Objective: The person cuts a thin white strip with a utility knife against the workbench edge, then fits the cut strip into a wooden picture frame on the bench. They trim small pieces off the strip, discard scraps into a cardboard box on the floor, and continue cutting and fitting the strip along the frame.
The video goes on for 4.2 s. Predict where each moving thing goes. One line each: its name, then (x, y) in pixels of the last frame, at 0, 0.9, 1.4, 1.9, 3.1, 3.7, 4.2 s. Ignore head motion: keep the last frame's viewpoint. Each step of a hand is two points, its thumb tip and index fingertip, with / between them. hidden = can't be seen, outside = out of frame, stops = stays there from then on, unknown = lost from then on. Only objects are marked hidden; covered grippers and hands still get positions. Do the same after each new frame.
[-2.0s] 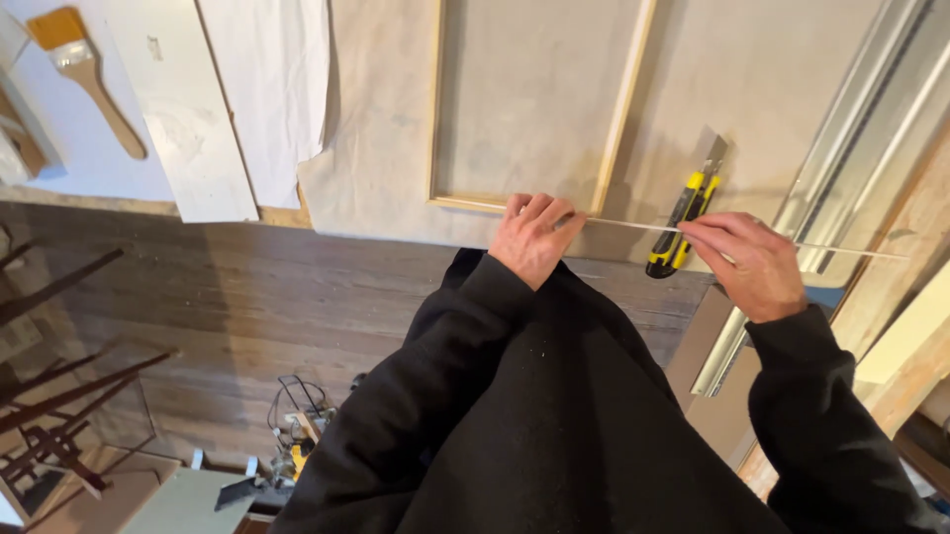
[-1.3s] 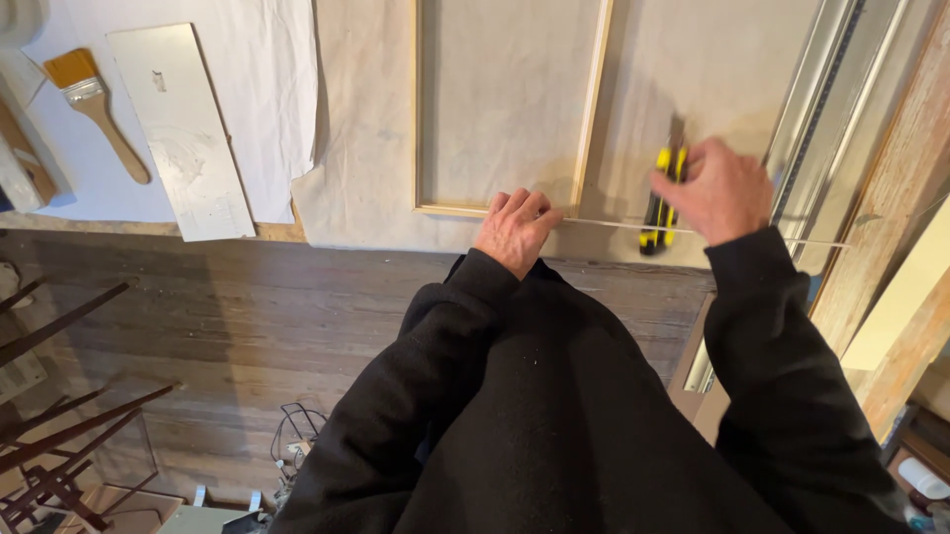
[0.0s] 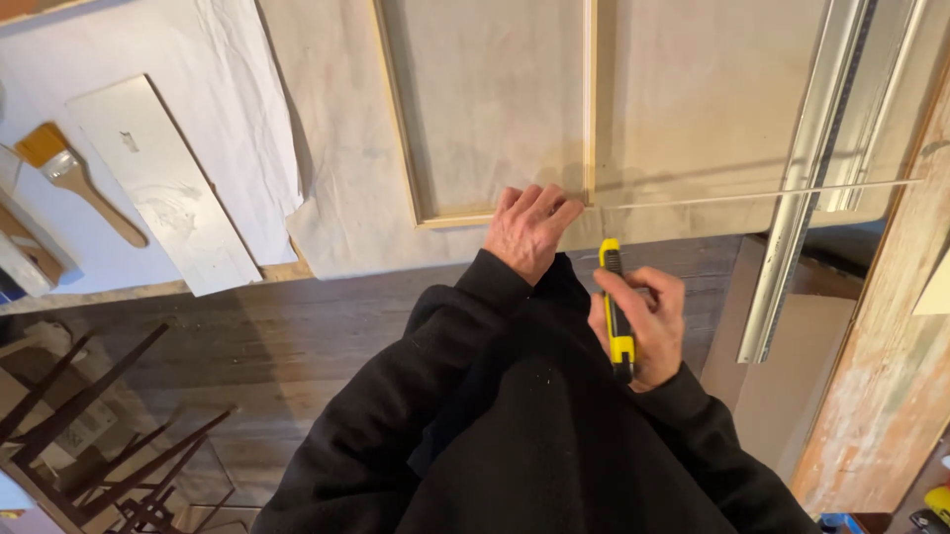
yellow and black utility knife: (616, 304) (599, 294) (598, 296) (598, 296) (660, 331) (622, 306) (611, 284)
left hand: (561, 203)/(578, 210) (561, 202)/(579, 209) (563, 205)/(579, 209) (559, 205)/(574, 208) (554, 204)/(567, 202) (582, 236)/(594, 226) (587, 239)/(600, 233)
right hand: (595, 292)/(603, 267) (579, 282)/(581, 259) (578, 283)/(580, 259) (578, 283)/(581, 259) (664, 386)/(674, 308) (609, 314)/(631, 280) (604, 293)/(616, 258)

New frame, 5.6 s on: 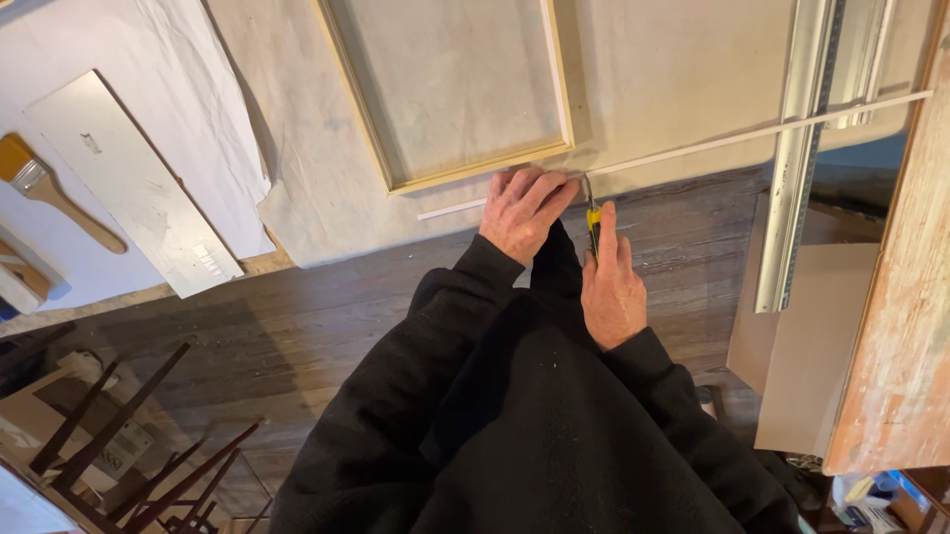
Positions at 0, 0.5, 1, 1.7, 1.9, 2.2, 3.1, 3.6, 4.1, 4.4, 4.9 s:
yellow and black utility knife: (594, 230) (598, 222) (597, 221) (598, 222) (597, 222) (595, 215) (591, 232) (585, 230) (587, 235) (617, 238) (630, 178)
long thin white strip: (683, 150) (706, 163) (701, 174) (707, 179) (709, 180) (706, 179) (682, 199) (676, 200) (683, 194) (719, 188) (761, 154)
left hand: (565, 187)/(581, 182) (571, 184)/(586, 184) (572, 186)/(584, 188) (574, 186)/(583, 188) (574, 185)/(582, 188) (573, 186)/(579, 192) (564, 193)/(574, 197) (560, 197)/(580, 195) (561, 197)/(575, 200) (562, 194)/(570, 199) (563, 191)/(559, 194)
right hand: (588, 253)/(608, 208) (591, 246)/(609, 218) (592, 245)/(607, 221) (593, 246)/(606, 225) (590, 244)/(605, 226) (590, 249)/(606, 227) (579, 253)/(601, 224) (576, 255)/(595, 225) (575, 256)/(594, 233) (599, 245)/(624, 223) (629, 190)/(633, 164)

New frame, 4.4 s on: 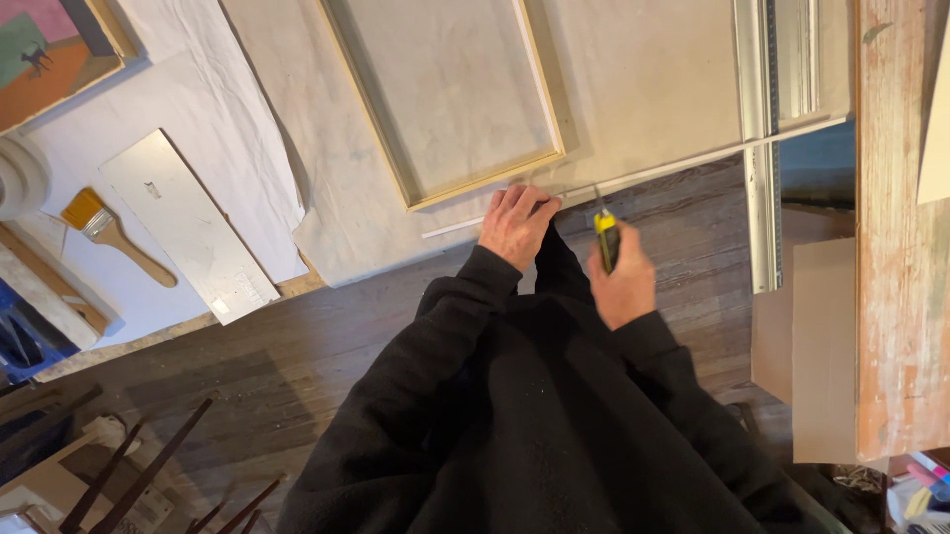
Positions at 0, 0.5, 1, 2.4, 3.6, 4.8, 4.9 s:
yellow and black utility knife: (606, 236) (607, 183) (668, 135) (367, 70) outside outside outside
long thin white strip: (675, 165) (712, 138) (791, 93) outside stops
short thin white strip: hidden (478, 215) (463, 236) (442, 180) outside outside outside
left hand: (551, 197)/(558, 201) (552, 195)/(548, 199) (527, 212)/(525, 205) (438, 198)/(442, 181) outside outside outside
right hand: (591, 244)/(610, 222) (611, 193)/(610, 168) (663, 141)/(664, 116) (462, 165)/(480, 120) outside outside outside

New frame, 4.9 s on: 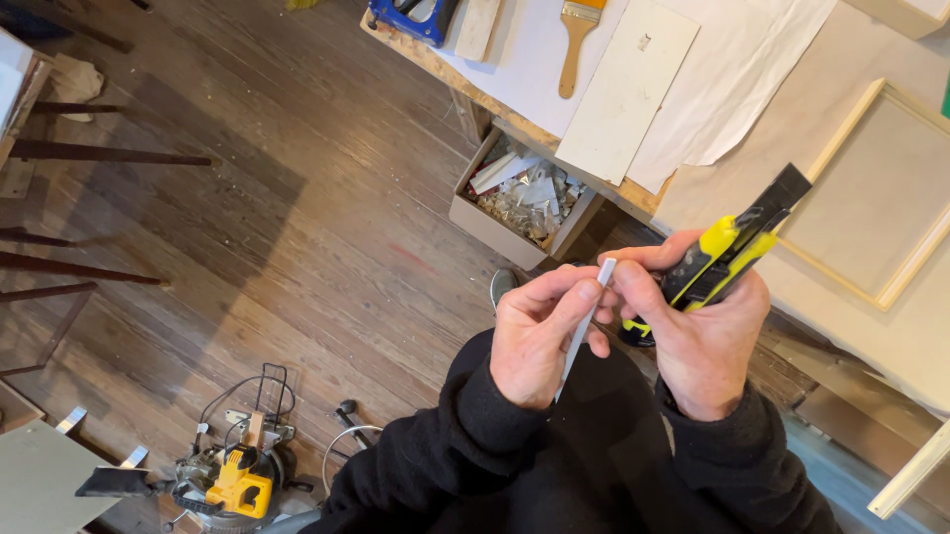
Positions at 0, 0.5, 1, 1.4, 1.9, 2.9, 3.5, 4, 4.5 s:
yellow and black utility knife: (715, 260) (737, 190) (729, 156) stops
short thin white strip: (583, 329) (535, 305) (552, 311) (569, 320) (574, 334) (618, 285) (618, 282) (608, 256) (599, 254)
left hand: (592, 292)/(607, 281) (545, 257)/(552, 244) (556, 254)/(567, 237) (590, 261)/(596, 238) (593, 278)/(609, 258) (610, 294)/(626, 274) (606, 295)/(622, 275) (595, 271)/(606, 249) (601, 264)/(604, 242)
right hand: (629, 277)/(659, 261) (706, 197)/(745, 181) (662, 191)/(678, 175) (605, 244)/(598, 237) (624, 269)/(613, 261) (658, 272)/(637, 274) (662, 284)/(630, 273) (629, 241)/(614, 246) (612, 244)/(607, 246)

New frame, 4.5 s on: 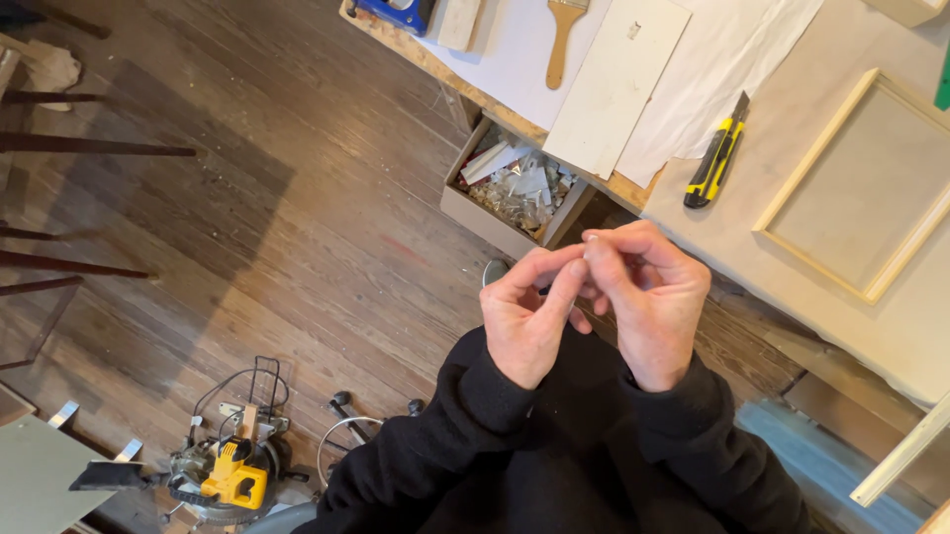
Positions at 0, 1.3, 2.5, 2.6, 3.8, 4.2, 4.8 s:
short thin white strip: (582, 255) (588, 247) (529, 235) (524, 236) (222, 437) (235, 424) (216, 428)
left hand: (584, 266)/(587, 244) (577, 262)/(582, 241) (526, 247)/(524, 223) (522, 247)/(519, 223) (165, 458)/(150, 459) (203, 436)/(194, 429) (207, 437)/(199, 431)
right hand: (595, 245)/(590, 248) (599, 243)/(592, 239) (536, 233)/(539, 223) (530, 233)/(534, 225) (545, 195)/(545, 195) (507, 206)/(497, 205) (480, 190)/(485, 188)

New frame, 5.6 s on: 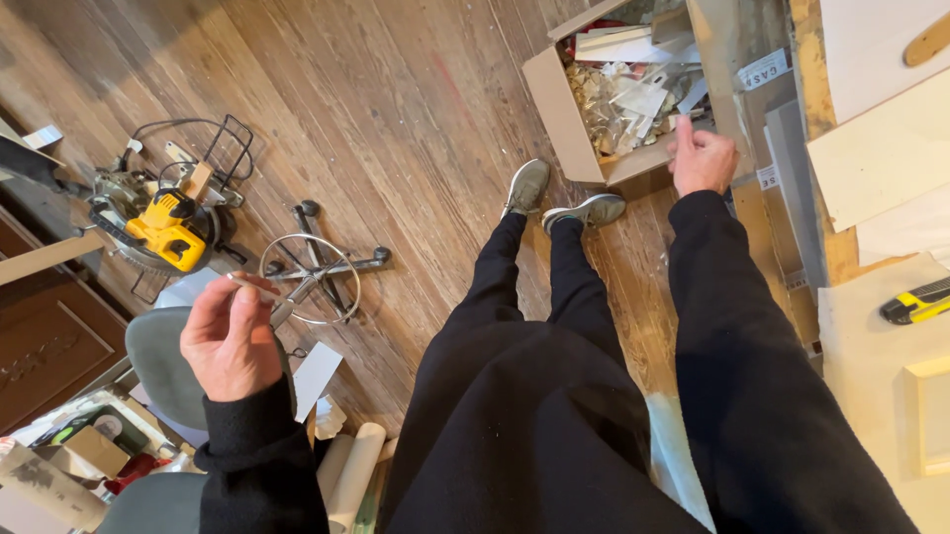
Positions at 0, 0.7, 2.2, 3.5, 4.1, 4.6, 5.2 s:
short thin white strip: (252, 286) (280, 294) (290, 295) (331, 315) (423, 289) outside outside
left hand: (252, 294)/(235, 282) (274, 296)/(263, 285) (291, 299)/(281, 288) (340, 314)/(332, 303) (433, 296)/(429, 284) outside outside
right hand: (672, 128)/(673, 134) (663, 144)/(673, 149) (640, 182)/(665, 154) (665, 190)/(702, 160) (646, 241)/(676, 195) outside outside

